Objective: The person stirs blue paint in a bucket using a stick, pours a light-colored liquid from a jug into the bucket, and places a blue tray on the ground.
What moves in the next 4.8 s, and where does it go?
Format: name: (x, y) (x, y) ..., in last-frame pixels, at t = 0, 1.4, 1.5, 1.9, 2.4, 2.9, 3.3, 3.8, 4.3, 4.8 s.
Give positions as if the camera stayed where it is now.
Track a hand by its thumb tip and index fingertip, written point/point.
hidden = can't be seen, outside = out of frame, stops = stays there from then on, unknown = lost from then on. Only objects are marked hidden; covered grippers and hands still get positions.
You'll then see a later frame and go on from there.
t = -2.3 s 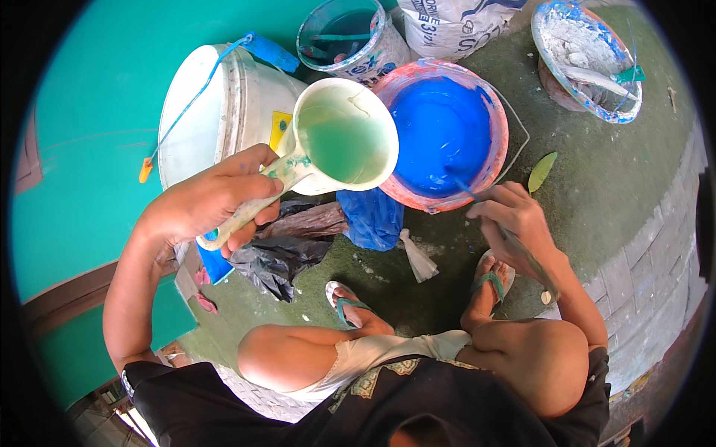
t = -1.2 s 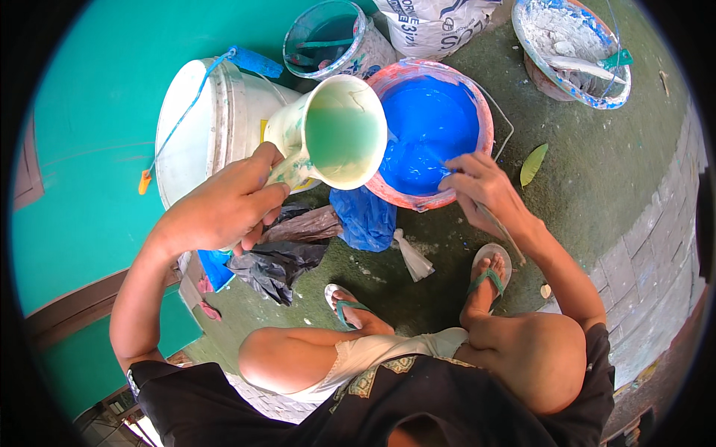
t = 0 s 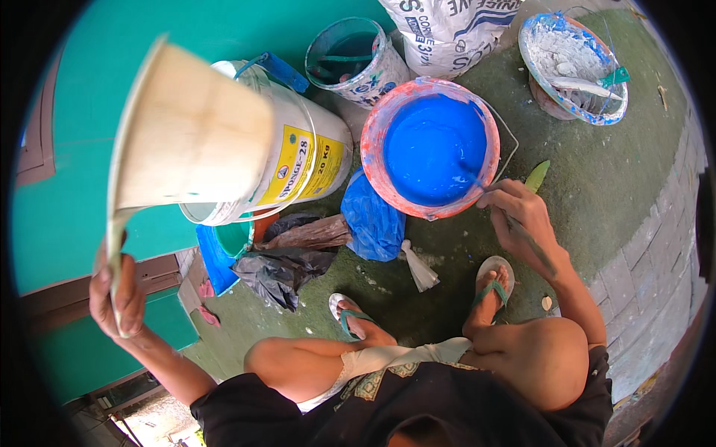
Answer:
cream plastic jug with long handle: (192, 132) (239, 158) (242, 154) (234, 170) (239, 164) (239, 164) (239, 164) hidden hidden hidden
wooden stirring stick: (509, 220) (506, 213) (504, 210) (498, 210) (487, 215) (489, 194) (488, 204) (487, 203) (491, 193) (487, 204)
left hand: (104, 262)/(123, 221) (228, 186)/(220, 179) (234, 181)/(226, 173) (240, 172)/(236, 164) (268, 332)/(257, 299) (350, 341)/(338, 305) stops
right hand: (495, 204)/(482, 200) (483, 200)/(473, 200) (480, 197)/(470, 197) (475, 200)/(465, 198) (468, 201)/(455, 203) (480, 191)/(463, 191) (484, 205)/(471, 208) (480, 198)/(474, 202) (488, 195)/(476, 195) (477, 194)/(463, 198)

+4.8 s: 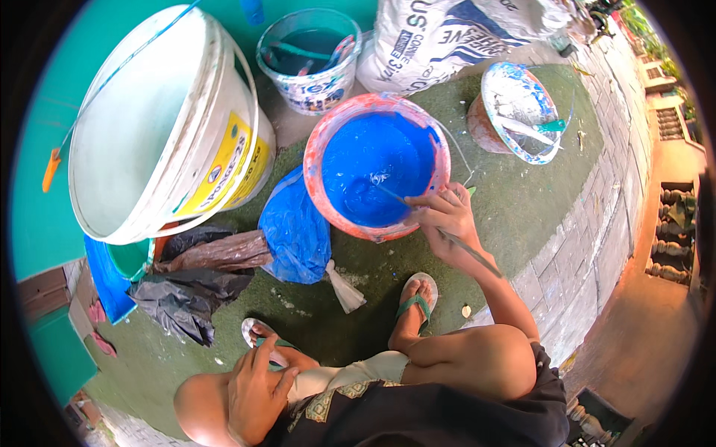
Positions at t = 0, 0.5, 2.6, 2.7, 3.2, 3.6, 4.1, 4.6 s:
wooden stirring stick: (439, 228) (454, 226) (465, 239) (447, 253) (459, 224) (487, 223) (478, 228) (472, 228)
right hand: (427, 218)/(416, 222) (435, 215)/(425, 214) (451, 234)/(443, 234) (439, 251)/(431, 254) (450, 230)/(448, 234) (467, 209)/(462, 214) (461, 212)/(456, 216) (453, 217)/(448, 221)

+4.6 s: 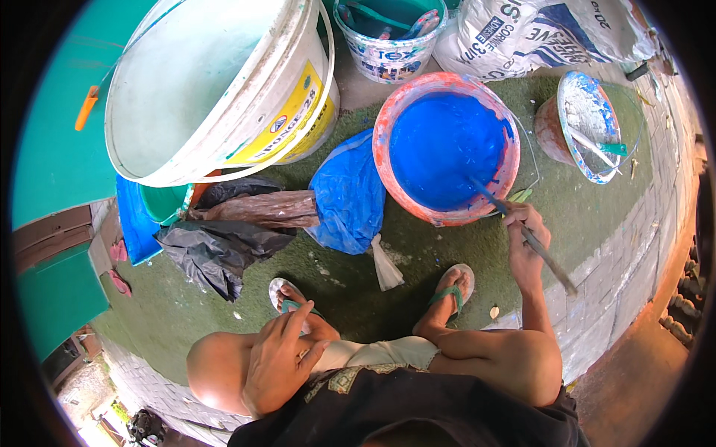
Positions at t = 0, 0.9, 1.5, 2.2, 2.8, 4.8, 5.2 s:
wooden stirring stick: (527, 231) (526, 223) (532, 238) (506, 235) (513, 225) (512, 216) (537, 219)
right hand: (511, 216)/(506, 219) (509, 217)/(507, 218) (518, 218)/(513, 219) (492, 218)/(487, 216) (498, 209)/(492, 207) (504, 208)/(498, 208) (526, 215)/(526, 218)

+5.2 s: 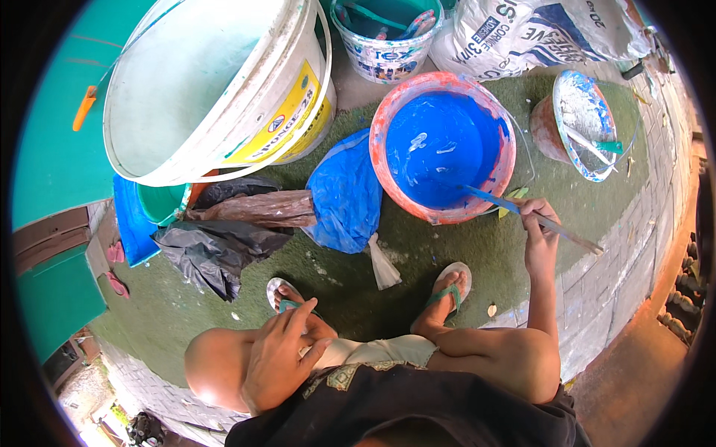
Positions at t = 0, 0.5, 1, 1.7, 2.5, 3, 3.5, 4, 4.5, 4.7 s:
wooden stirring stick: (534, 217) (562, 207) (554, 220) (514, 196) (533, 180) (532, 168) (532, 184) (566, 249) (572, 300) (568, 320)
orange bucket of blue paint: (442, 148) (442, 148) (442, 148) (442, 148) (442, 148) (444, 147) (457, 159) (523, 215) (551, 259) (553, 276)
blue paint tray: (133, 223) (133, 223) (133, 223) (133, 223) (142, 219) (125, 295) (112, 346) (163, 354) (323, 156) (402, 176)
left hand: (327, 344)/(312, 302) (327, 344)/(311, 301) (328, 346)/(311, 304) (133, 320)/(139, 301) (155, 262)/(158, 253) (151, 347)/(152, 339) (140, 426)/(140, 411) (157, 441)/(159, 418) (203, 366)/(196, 335) (287, 308)/(292, 290)
right hand: (523, 212)/(522, 215) (589, 229)/(586, 232) (544, 209)/(542, 211) (515, 193)/(510, 195) (536, 173)/(547, 164) (507, 156)/(499, 153) (507, 170)/(506, 158) (548, 233)/(549, 221) (562, 282)/(565, 271) (563, 304)/(567, 291)

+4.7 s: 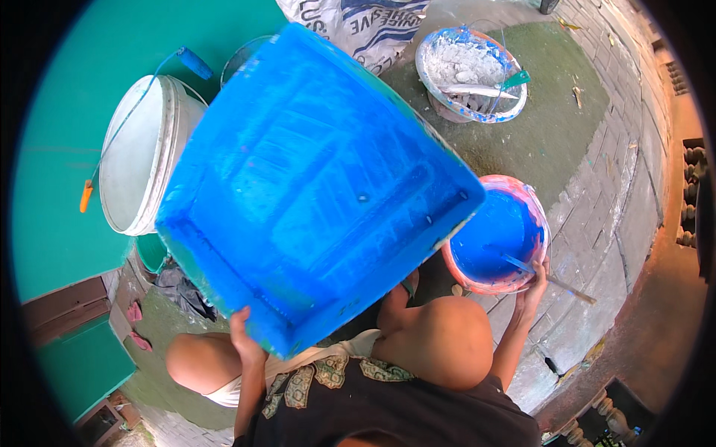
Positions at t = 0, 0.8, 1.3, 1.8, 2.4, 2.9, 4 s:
orange bucket of blue paint: (494, 235) (499, 243) (500, 244) (502, 244) (497, 241) (455, 238) (437, 236)
blue paint tray: (313, 190) (367, 171) (379, 172) (352, 178) (354, 169) stops
left hand: (239, 310)/(246, 298) (376, 237)/(376, 233) (389, 240)/(400, 240) (407, 232)/(414, 226) (447, 261)/(453, 241) (417, 274)/(425, 244) (406, 272)/(415, 244)
right hand: (535, 263)/(537, 248) (538, 274)/(538, 262) (540, 275)/(539, 263) (542, 276)/(543, 263) (544, 273)/(549, 260) (537, 270)/(541, 249) (528, 262)/(534, 243)

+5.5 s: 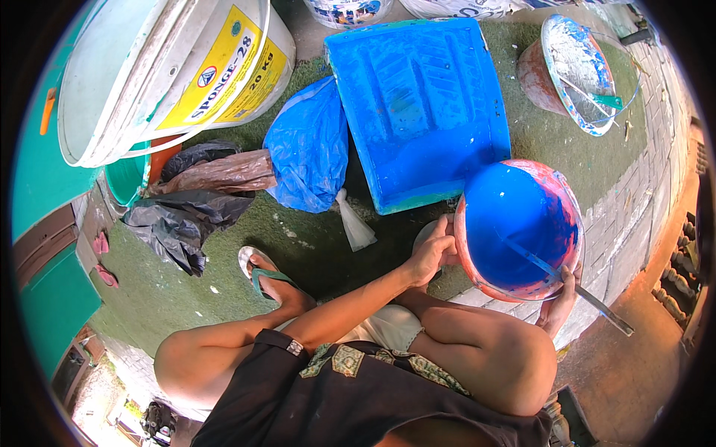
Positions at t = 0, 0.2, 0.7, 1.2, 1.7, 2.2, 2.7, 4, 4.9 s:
wooden stirring stick: (571, 285) (570, 285) (572, 284) (573, 283) (572, 272) (567, 270) (560, 276) (558, 283) (540, 290)
orange bucket of blue paint: (519, 230) (519, 230) (519, 230) (519, 230) (522, 230) (519, 231) (519, 236) (517, 234) (512, 244)
left hand: (453, 246)/(464, 219) (452, 245)/(463, 220) (453, 245)/(465, 219) (454, 246)/(465, 220) (466, 252)/(473, 229) (468, 255)/(477, 233) (473, 256)/(479, 239) (469, 244)/(474, 226) (461, 249)/(477, 225)
right hand: (565, 269)/(570, 254) (564, 269)/(570, 252) (564, 270)/(569, 253) (565, 270)/(567, 255) (568, 267)/(565, 251) (563, 265)/(558, 248) (558, 265)/(548, 263) (555, 270)/(554, 263) (544, 283)/(538, 270)

